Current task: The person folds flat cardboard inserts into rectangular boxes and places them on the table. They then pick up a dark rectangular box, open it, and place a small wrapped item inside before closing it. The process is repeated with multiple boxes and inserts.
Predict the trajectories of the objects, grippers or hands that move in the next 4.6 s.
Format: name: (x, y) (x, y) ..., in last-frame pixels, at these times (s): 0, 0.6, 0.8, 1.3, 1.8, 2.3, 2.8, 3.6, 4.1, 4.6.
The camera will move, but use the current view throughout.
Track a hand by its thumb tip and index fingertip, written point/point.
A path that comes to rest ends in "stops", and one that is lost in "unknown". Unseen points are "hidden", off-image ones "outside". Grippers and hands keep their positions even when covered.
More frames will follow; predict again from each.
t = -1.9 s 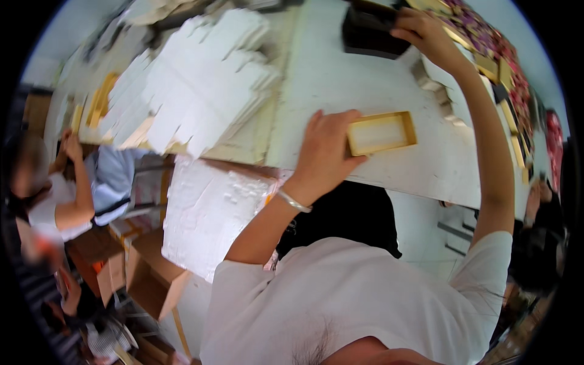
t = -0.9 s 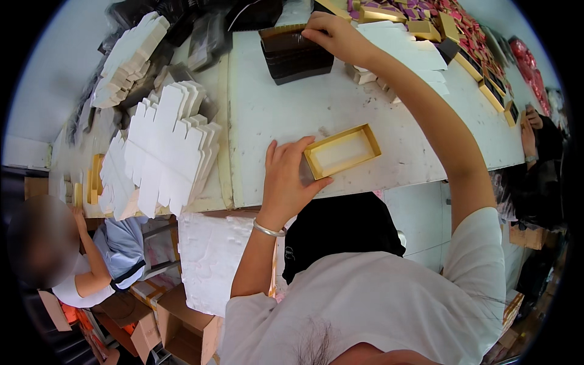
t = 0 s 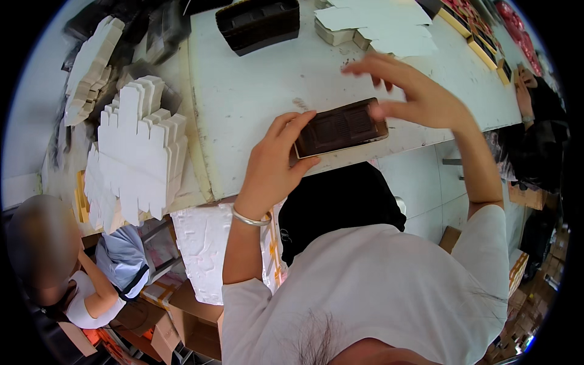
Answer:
gold cardboard box: (341, 131) (325, 136) (327, 144) (324, 148) (456, 48) (458, 39) stops
dark brown plastic tray: (339, 127) (325, 134) (328, 141) (326, 145) (460, 44) (460, 35) stops
gold cardboard box: hidden hidden hidden hidden (384, 12) (376, 8) (335, 121) (340, 122) (351, 126) (341, 134)
left hand: (314, 163)/(312, 113) (321, 165)/(316, 103) (335, 168)/(316, 103) (319, 169)/(313, 111) (301, 97)/(291, 59) (345, 122)/(331, 79) (301, 157)/(284, 136) (322, 151)/(314, 149) (326, 165)/(311, 137) (320, 125)/(327, 98)
right hand: (365, 113)/(351, 78) (370, 148)/(357, 135) (363, 160)/(355, 145) (343, 181)/(339, 148) (453, 75)/(459, 50) (424, 59)/(425, 47) (339, 156)/(338, 143) (325, 155)/(334, 145) (352, 179)/(368, 177) (369, 168)/(362, 151)

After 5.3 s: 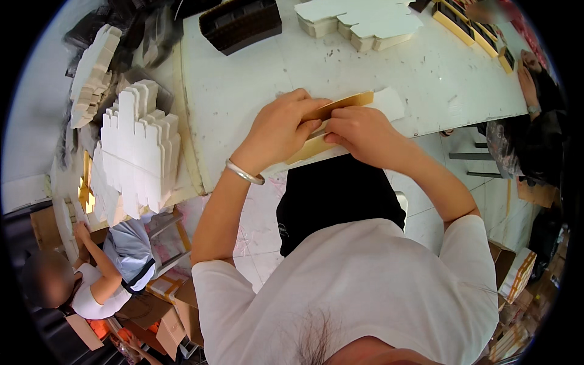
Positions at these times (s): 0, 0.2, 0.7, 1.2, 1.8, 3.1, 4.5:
gold cardboard box: (330, 125) (324, 123) (309, 128) (303, 124) (300, 117) (296, 108) (310, 133)
left hand: (309, 125)/(324, 105) (298, 126)/(320, 99) (306, 175)/(309, 153) (306, 160)/(300, 141) (306, 159)/(301, 155) (303, 158)/(300, 154) (305, 188)/(307, 161)
right hand: (337, 147)/(335, 141) (333, 144)/(331, 139) (325, 171)/(331, 161) (312, 161)/(303, 139) (319, 173)/(308, 161) (313, 169)/(317, 160) (343, 173)/(339, 162)

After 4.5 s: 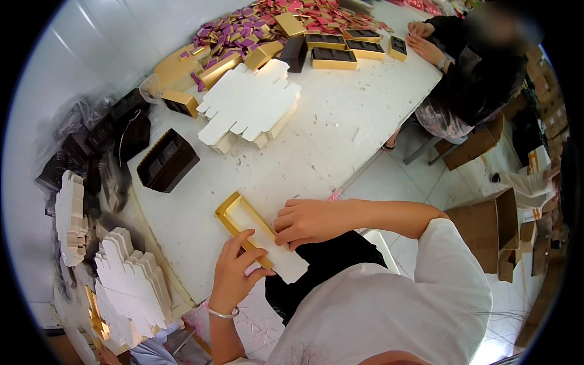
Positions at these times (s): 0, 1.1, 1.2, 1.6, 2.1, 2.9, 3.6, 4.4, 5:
gold cardboard box: (253, 233) (242, 217) (243, 219) (247, 212) (249, 222) (247, 233) (240, 240) (233, 236) (257, 211)
dark brown plastic tray: hidden hidden hidden (162, 158) (161, 157) (244, 228) (236, 238) (233, 233) (256, 208)
left hand: (271, 273)/(261, 254) (261, 240)/(248, 223) (256, 236)/(243, 221) (271, 247)/(263, 243) (259, 261)/(247, 259) (253, 251)/(227, 224) (246, 259)/(217, 226) (238, 251)/(220, 225) (258, 232)/(244, 202)
right hand: (292, 250)/(285, 244) (271, 244)/(265, 232) (269, 244)/(262, 232) (279, 240)/(272, 236) (186, 144)/(180, 134) (238, 201)/(233, 190) (267, 236)/(246, 217) (257, 243)/(239, 233) (287, 171)/(269, 157)

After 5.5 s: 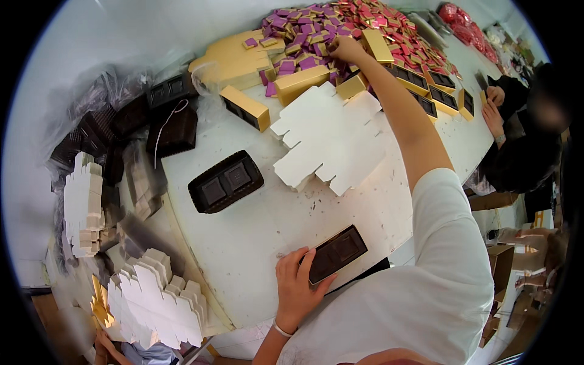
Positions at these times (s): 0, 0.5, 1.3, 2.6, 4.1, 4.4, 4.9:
gold cardboard box: (336, 255) (333, 257) (335, 252) (340, 250) (348, 251) (351, 245) (346, 247)
dark brown plastic tray: (336, 254) (333, 256) (335, 251) (340, 250) (348, 249) (351, 243) (346, 245)
purple and gold wrapped chocolate: hidden (348, 233) (339, 245) (338, 253) (359, 226) (389, 198) (372, 231)
left hand: (330, 275)/(309, 249) (343, 269)/(306, 241) (340, 267)/(312, 249) (338, 268)/(334, 254) (340, 274)/(326, 250) stops
right hand: (321, 56)/(323, 47) (355, 227)/(334, 228) (351, 256)/(336, 237) (357, 262)/(345, 251) (368, 233)/(364, 213) (391, 211)/(394, 189) (371, 246)/(379, 224)

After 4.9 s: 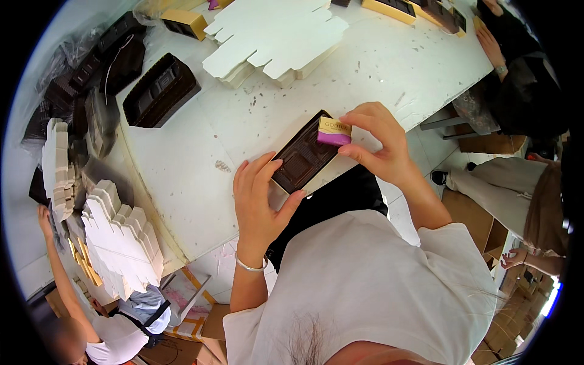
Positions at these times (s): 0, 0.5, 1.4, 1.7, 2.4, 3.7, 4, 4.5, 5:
purple and gold wrapped chocolate: (334, 131) (292, 175) (298, 165) (296, 163) hidden hidden hidden hidden hidden
right hand: (336, 153)/(342, 122) (305, 193)/(302, 172) (307, 176)/(299, 155) (306, 182)/(296, 150) (301, 13)/outside (319, 134)/(315, 115) (319, 135)/(314, 115) (326, 135)/(331, 128) (326, 140)/(320, 128)

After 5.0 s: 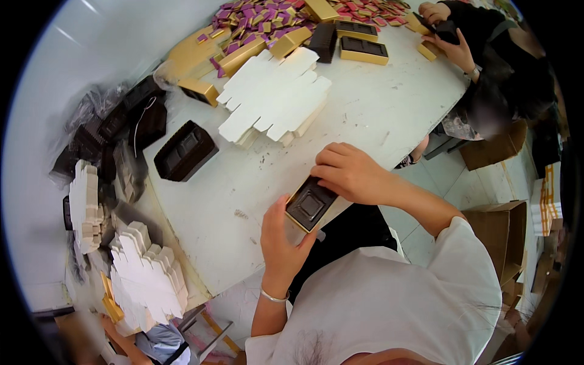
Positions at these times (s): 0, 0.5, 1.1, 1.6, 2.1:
gold cardboard box: (363, 51) (363, 51) (359, 53) (356, 53) (353, 58)
dark brown plastic tray: (364, 46) (364, 46) (359, 47) (355, 51) (352, 54)
gold cardboard box: (313, 202) (298, 195) (290, 199) (289, 200) (298, 185)
dark brown plastic tray: (313, 199) (356, 91) (358, 75) stops
left hand: (313, 224)/(283, 195) (296, 226)/(263, 197) (288, 228)/(260, 204) (281, 228)/(257, 208) (308, 231)/(280, 197)
right hand: (324, 186)/(317, 176) (379, 92)/(378, 86) (369, 57)/(371, 49) (351, 56)/(357, 39) (349, 65)/(353, 41)

